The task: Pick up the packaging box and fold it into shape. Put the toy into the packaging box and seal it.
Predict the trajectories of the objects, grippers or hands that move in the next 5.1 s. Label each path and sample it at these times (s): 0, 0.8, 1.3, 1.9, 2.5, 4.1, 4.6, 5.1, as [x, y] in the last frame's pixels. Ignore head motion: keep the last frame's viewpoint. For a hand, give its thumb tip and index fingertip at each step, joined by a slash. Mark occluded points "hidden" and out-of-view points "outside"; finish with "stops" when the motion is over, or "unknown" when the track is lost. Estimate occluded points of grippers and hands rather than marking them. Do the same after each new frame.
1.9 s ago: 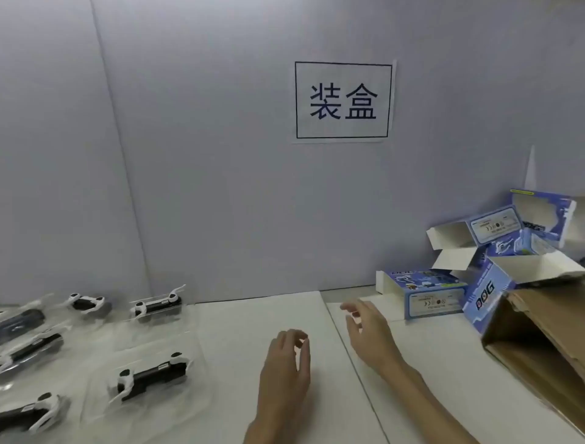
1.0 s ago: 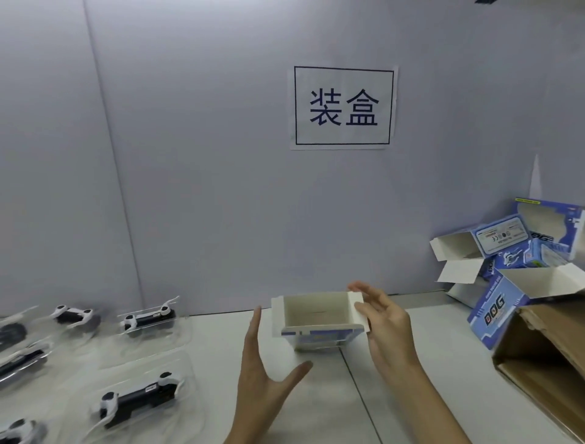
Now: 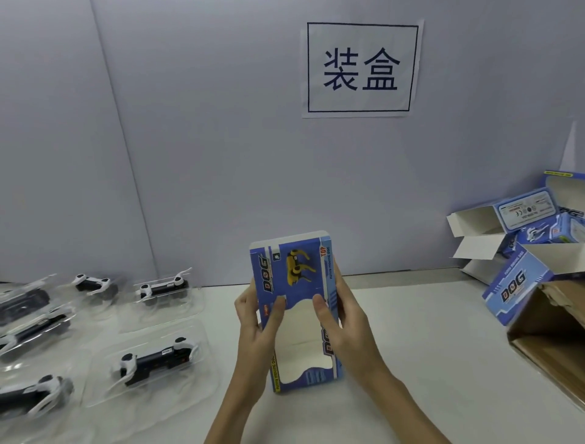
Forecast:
blue DOG packaging box: [297, 313] [308, 327] [306, 334] [310, 329] [324, 307] hidden [265, 309] [243, 291]
robot dog toy in clear tray: [157, 363] [157, 363] [157, 363] [157, 363] [157, 363] [159, 355] [322, 257] [347, 320]
left hand: [285, 298]/[271, 277] [280, 289]/[292, 282] [279, 291]/[282, 276] [299, 309]/[277, 278] [325, 321]/[283, 277] unknown
right hand: [311, 297]/[326, 261] [339, 284]/[330, 295] [345, 289]/[324, 274] [341, 281]/[335, 263] [349, 272]/[336, 277] [140, 362]/[147, 331] [331, 249]/[330, 244] [345, 314]/[317, 311]

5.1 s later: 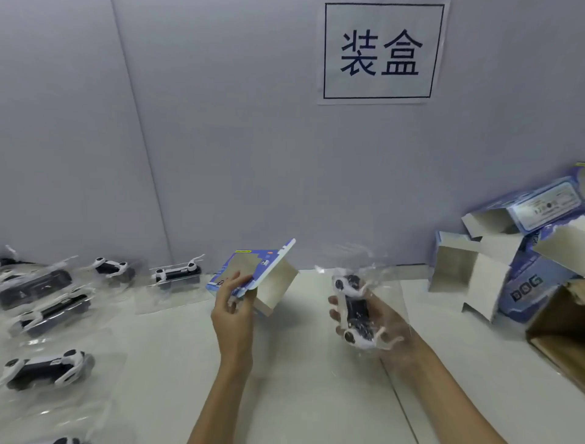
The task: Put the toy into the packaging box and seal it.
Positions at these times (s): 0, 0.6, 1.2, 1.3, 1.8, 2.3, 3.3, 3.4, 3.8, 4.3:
blue DOG packaging box: [253, 277] [288, 281] [285, 285] [279, 285] [275, 285] [274, 292] [290, 294] [311, 300] [311, 299] [330, 308]
robot dog toy in clear tray: [357, 311] [344, 314] [349, 305] [348, 306] [347, 300] [333, 309] [314, 325] [322, 324] [316, 300] [323, 288]
left hand: [252, 288]/[251, 277] [285, 307]/[288, 279] [290, 323]/[295, 290] [291, 328]/[299, 296] [283, 299]/[283, 310] [289, 298]/[294, 303] [292, 301]/[294, 318] [309, 307]/[316, 314] [296, 295]/[295, 280] [324, 308]/[282, 265]
right hand: [355, 305]/[328, 301] [331, 293]/[334, 266] [334, 300]/[350, 276] [335, 302]/[349, 278] [337, 296]/[351, 276] [325, 303]/[336, 279] [329, 335]/[334, 286] [327, 316]/[331, 295] [337, 287]/[336, 280] [366, 260]/[365, 264]

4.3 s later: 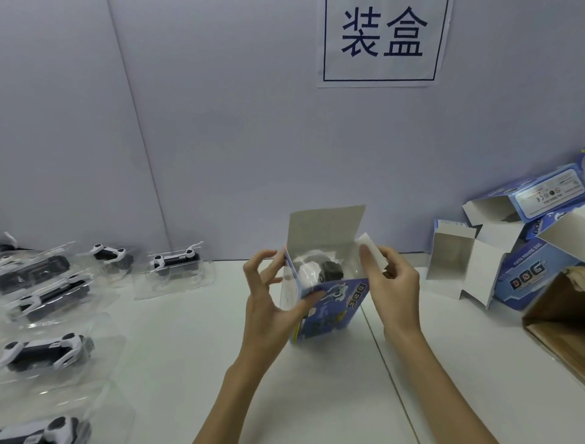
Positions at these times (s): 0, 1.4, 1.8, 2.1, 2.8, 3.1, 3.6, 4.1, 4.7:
blue DOG packaging box: [326, 293] [318, 309] [312, 288] [291, 279] [283, 287] [282, 288] [281, 288] [288, 286] [289, 285]
left hand: [321, 292]/[278, 250] [304, 277]/[293, 261] [313, 286]/[274, 248] [322, 306]/[270, 243] [318, 321]/[310, 263] [316, 320]/[307, 262] [317, 317]/[306, 265] [326, 309]/[300, 250] [329, 305]/[311, 256]
right hand: [364, 245]/[362, 250] [361, 259]/[338, 256] [328, 268]/[343, 258] [322, 268]/[331, 263] [325, 275]/[324, 246] [326, 276]/[325, 246] [318, 280]/[318, 247] [322, 272]/[314, 244] [329, 264]/[319, 240]

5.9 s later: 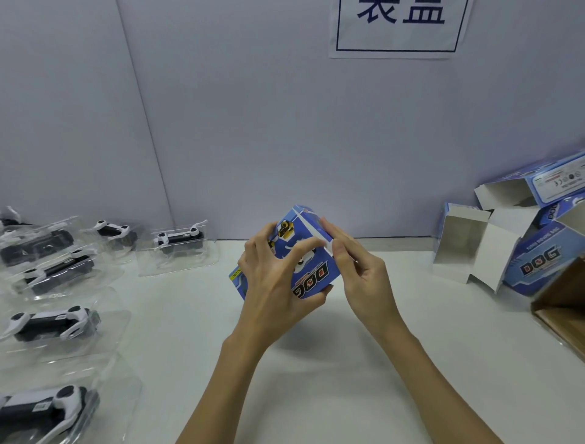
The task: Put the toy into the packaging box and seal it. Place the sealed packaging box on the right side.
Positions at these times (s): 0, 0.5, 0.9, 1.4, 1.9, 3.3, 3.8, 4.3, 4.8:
blue DOG packaging box: [292, 259] [290, 259] [291, 259] [304, 265] [316, 262] hidden hidden hidden hidden
blue DOG packaging box: [468, 242] [468, 242] [468, 242] [468, 242] [468, 242] [458, 239] [394, 239] [313, 278] [315, 283]
left hand: [333, 286]/[317, 239] [324, 282]/[296, 223] [329, 279]/[301, 221] [304, 280]/[260, 252] [296, 261]/[292, 251] [280, 262]/[306, 279] [323, 297]/[298, 244] [309, 263]/[286, 243] [304, 257]/[275, 227]
right hand: [335, 245]/[327, 221] [315, 262]/[317, 223] [321, 258]/[323, 226] [321, 283]/[342, 225] [363, 239]/[347, 251] [468, 272]/[481, 259] [427, 228]/[426, 202] [386, 227]/[417, 187] [333, 254]/[353, 218]

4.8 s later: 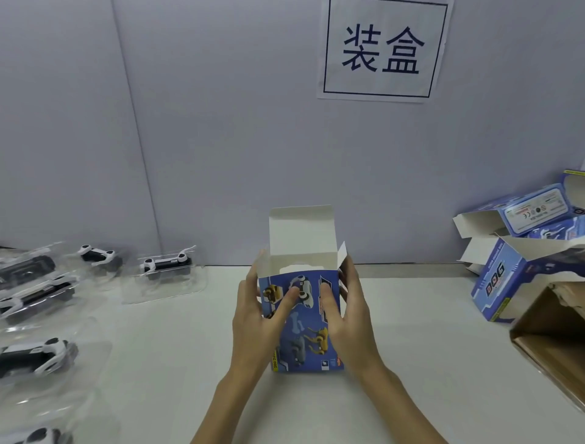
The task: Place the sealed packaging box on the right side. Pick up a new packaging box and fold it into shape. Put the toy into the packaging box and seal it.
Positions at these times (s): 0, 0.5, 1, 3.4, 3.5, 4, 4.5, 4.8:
blue DOG packaging box: [303, 313] [301, 322] [300, 322] [239, 299] [233, 297] [236, 291] [244, 292] [249, 292]
robot dog toy in clear tray: [26, 438] [26, 438] [26, 438] [274, 267] [314, 270] [310, 325] [323, 318] [331, 323]
left hand: [293, 287]/[264, 257] [292, 287]/[281, 271] [289, 285]/[275, 264] [281, 324]/[283, 321] [273, 319]/[273, 314] [248, 303]/[248, 255] [247, 293]/[248, 253] [255, 293]/[258, 255]
right hand: [321, 284]/[340, 249] [335, 275]/[323, 272] [339, 279]/[332, 260] [298, 257]/[302, 239] [330, 264]/[328, 248] [310, 301]/[301, 286] [317, 301]/[322, 262] [321, 308]/[319, 272]

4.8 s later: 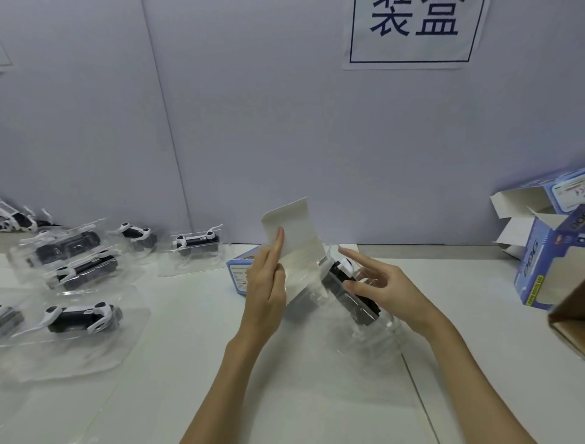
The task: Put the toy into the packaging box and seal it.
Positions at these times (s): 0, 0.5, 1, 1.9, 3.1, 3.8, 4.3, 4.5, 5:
blue DOG packaging box: [272, 265] [274, 270] [276, 272] [307, 279] [327, 292] [330, 294] [333, 294] [334, 293] [329, 264]
robot dog toy in clear tray: [352, 293] [347, 287] [347, 301] [355, 303] [321, 252] [328, 255] [328, 253] hidden hidden
left hand: [278, 267]/[282, 230] [284, 270]/[290, 232] [298, 272]/[300, 240] [378, 347]/[349, 257] [327, 265]/[284, 225] [312, 254]/[314, 242] [318, 248]/[307, 239] [322, 255]/[307, 233] [336, 269]/[297, 231]
right hand: [344, 283]/[342, 248] [338, 278]/[347, 239] [337, 290]/[339, 257] [392, 265]/[382, 253] [361, 238]/[354, 246] [370, 239]/[348, 243] [366, 241]/[364, 219] [382, 249]/[363, 244] [356, 244]/[371, 247]

